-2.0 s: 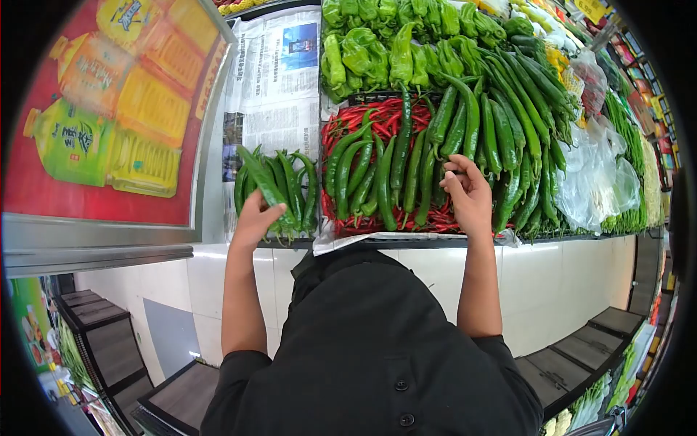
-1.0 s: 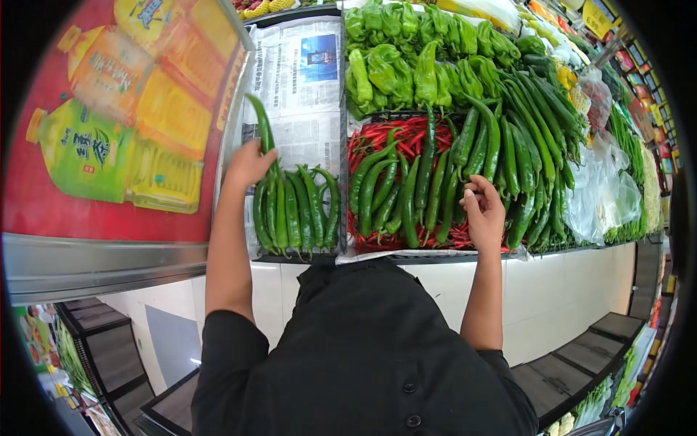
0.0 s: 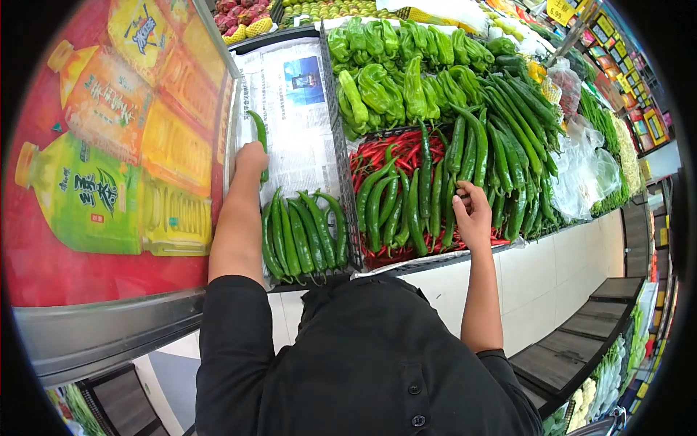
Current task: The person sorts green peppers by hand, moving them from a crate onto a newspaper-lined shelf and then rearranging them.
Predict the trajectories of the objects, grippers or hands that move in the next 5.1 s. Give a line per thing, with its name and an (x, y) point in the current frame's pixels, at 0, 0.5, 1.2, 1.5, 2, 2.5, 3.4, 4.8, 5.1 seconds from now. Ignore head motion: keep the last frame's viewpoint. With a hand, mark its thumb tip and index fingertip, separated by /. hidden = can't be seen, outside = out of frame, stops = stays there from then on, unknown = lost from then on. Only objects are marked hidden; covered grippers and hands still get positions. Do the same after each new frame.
curved green pepper: (480, 142) (480, 142) (480, 142) (480, 142) (476, 137) (437, 89) (282, 130) (277, 140) (277, 140)
left hand: (261, 158)/(259, 156) (263, 157)/(261, 157) (267, 151)/(257, 149) (281, 184)/(276, 177) (273, 293)/(276, 283) (145, 366)/(133, 364) (133, 340)/(122, 365) (128, 334)/(122, 348) (128, 334)/(122, 348)
right hand: (456, 199)/(458, 184) (455, 199)/(457, 185) (467, 197)/(475, 179) (473, 182)/(492, 164) (474, 163)/(478, 156) (405, 134)/(403, 116) (277, 151)/(291, 153) (356, 125)/(365, 117) (463, 169)/(482, 157)

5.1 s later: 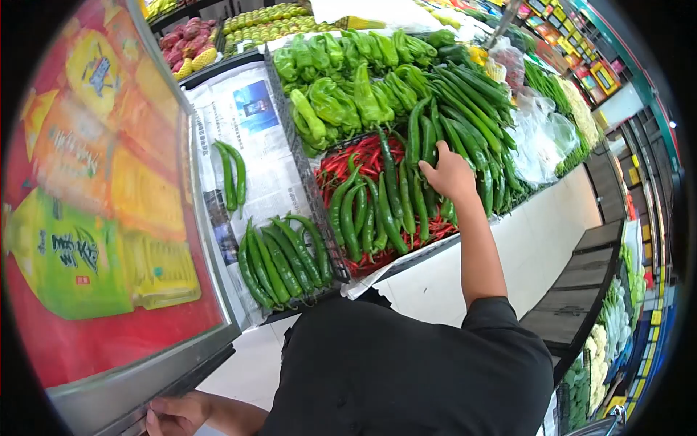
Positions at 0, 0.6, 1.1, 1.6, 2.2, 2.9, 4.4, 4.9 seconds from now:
curved green pepper: (428, 142) (428, 56) (259, 154) (250, 164) stops
curved green pepper: (414, 133) (414, 133) (414, 133) (414, 133) (414, 133) (400, 126) (275, 169) (277, 150)
left hand: (141, 398)/(140, 414) (145, 403)/(144, 406) (151, 406)/(147, 402) (151, 409)/(148, 405) (286, 297)/(288, 290) (345, 249)/(348, 242) (297, 207)/(278, 194) (286, 175)/(273, 170)
right hand: (426, 163)/(442, 147) (419, 95)/(445, 66) (254, 173)/(265, 155) (249, 185)/(261, 164) (294, 170)/(300, 141) (391, 155)/(406, 123) (361, 228)/(356, 190) (443, 249)/(436, 229)

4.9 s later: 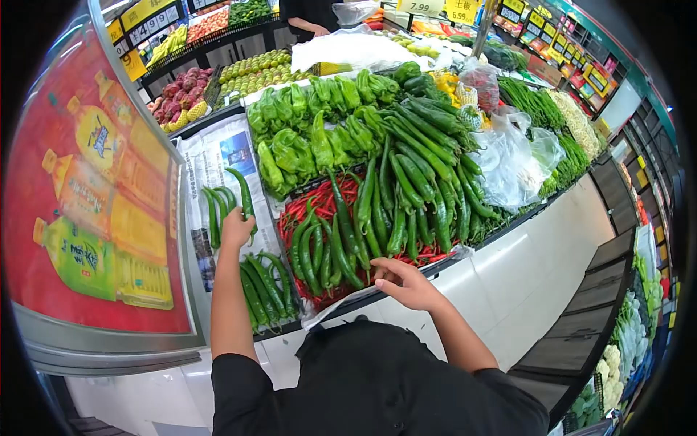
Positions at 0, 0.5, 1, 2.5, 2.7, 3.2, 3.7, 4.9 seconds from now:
curved green pepper: (246, 196) (257, 205) (249, 205) (237, 202) (237, 202) (241, 206) (223, 206) (223, 206)
straight pointed green pepper: (367, 194) (367, 194) (367, 194) (367, 194) (367, 194) (367, 194) (364, 189) (247, 196)
left hand: (252, 217)/(244, 213) (261, 229)/(252, 222) (255, 221)/(246, 219) (245, 220)/(243, 206) (239, 219)/(242, 206) (240, 216)/(242, 205) (296, 238)/(300, 234) (255, 202)/(242, 200)
right hand: (378, 284)/(373, 265) (369, 287)/(363, 269) (333, 301)/(328, 282) (326, 303)/(320, 284) (326, 303)/(322, 286) (344, 268)/(344, 249) (355, 214)/(373, 193) (304, 274)/(293, 253)

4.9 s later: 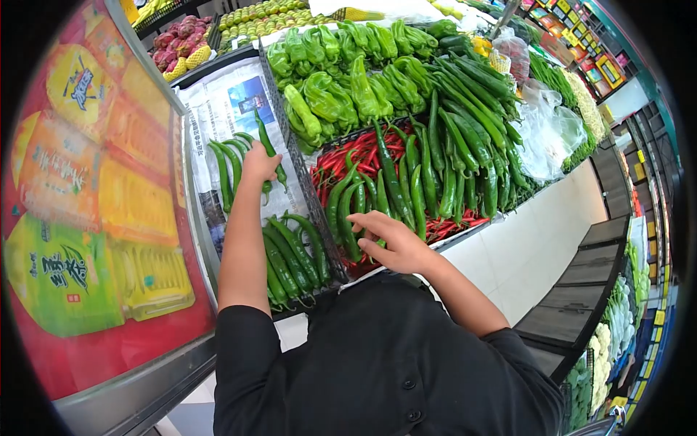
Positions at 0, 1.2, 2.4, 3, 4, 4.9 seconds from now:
long dark green pepper: (390, 174) (390, 174) (390, 155) (250, 137) (270, 141) (272, 160)
left hand: (280, 156)/(262, 154) (277, 148)/(265, 138) (384, 207)/(387, 202) (271, 154)/(263, 167) (284, 159)/(273, 149) (353, 210)/(340, 185)
right hand: (365, 243)/(351, 218) (476, 160)/(493, 142) (416, 209)/(413, 190) (361, 243)/(353, 214) (376, 239)/(370, 213) (393, 229)/(392, 208)

